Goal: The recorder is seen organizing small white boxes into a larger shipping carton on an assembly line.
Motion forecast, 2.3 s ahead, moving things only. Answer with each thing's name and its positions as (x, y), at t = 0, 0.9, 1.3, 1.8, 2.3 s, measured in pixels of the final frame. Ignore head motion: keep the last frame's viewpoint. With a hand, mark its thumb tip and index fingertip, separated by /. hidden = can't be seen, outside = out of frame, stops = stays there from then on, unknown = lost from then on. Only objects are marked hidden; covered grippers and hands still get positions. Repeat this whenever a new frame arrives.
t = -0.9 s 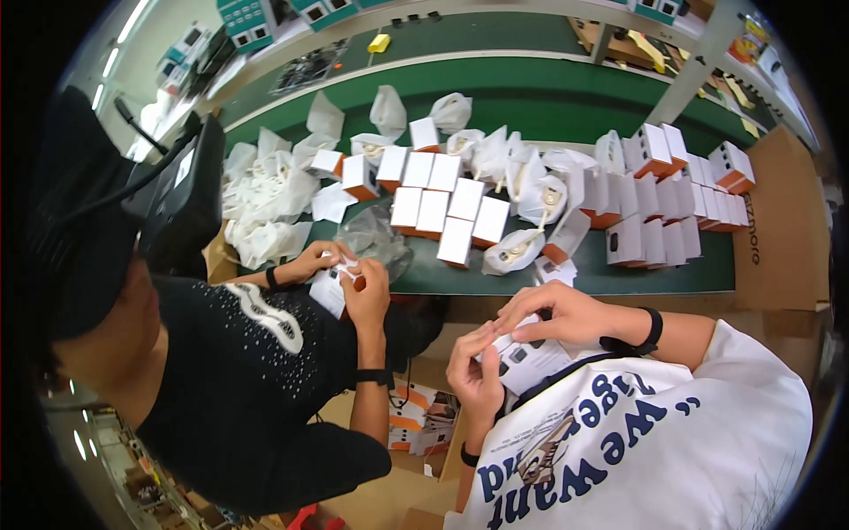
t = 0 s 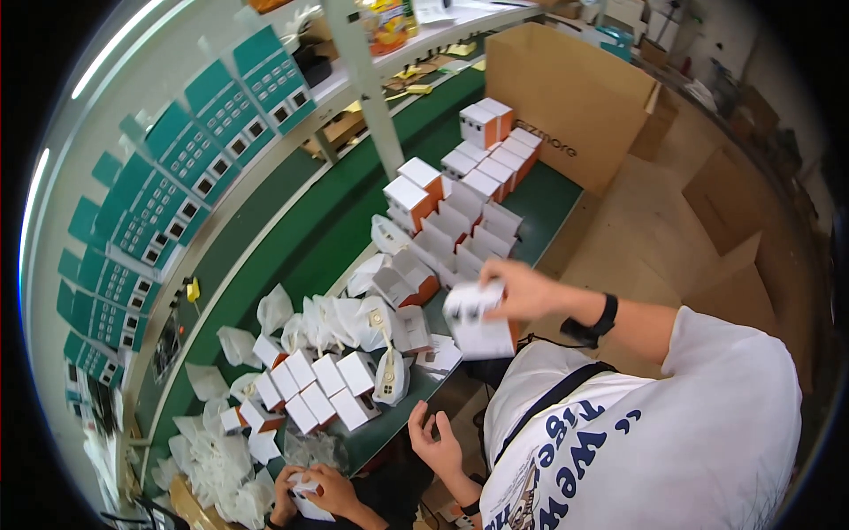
small white and orange product box: (479, 322) (551, 171) (545, 177) stops
product in white plastic bag: (390, 376) (390, 376) (390, 376) (393, 381) (458, 354)
left hand: (444, 411)/(425, 402) (482, 400)/(468, 404) (424, 393)/(402, 411) (393, 401)/(383, 397) (460, 365)/(427, 349)
right hand: (494, 311)/(493, 281) (536, 184)/(534, 172) (477, 335)/(463, 331) (457, 371)/(441, 361) (481, 365)/(452, 343)

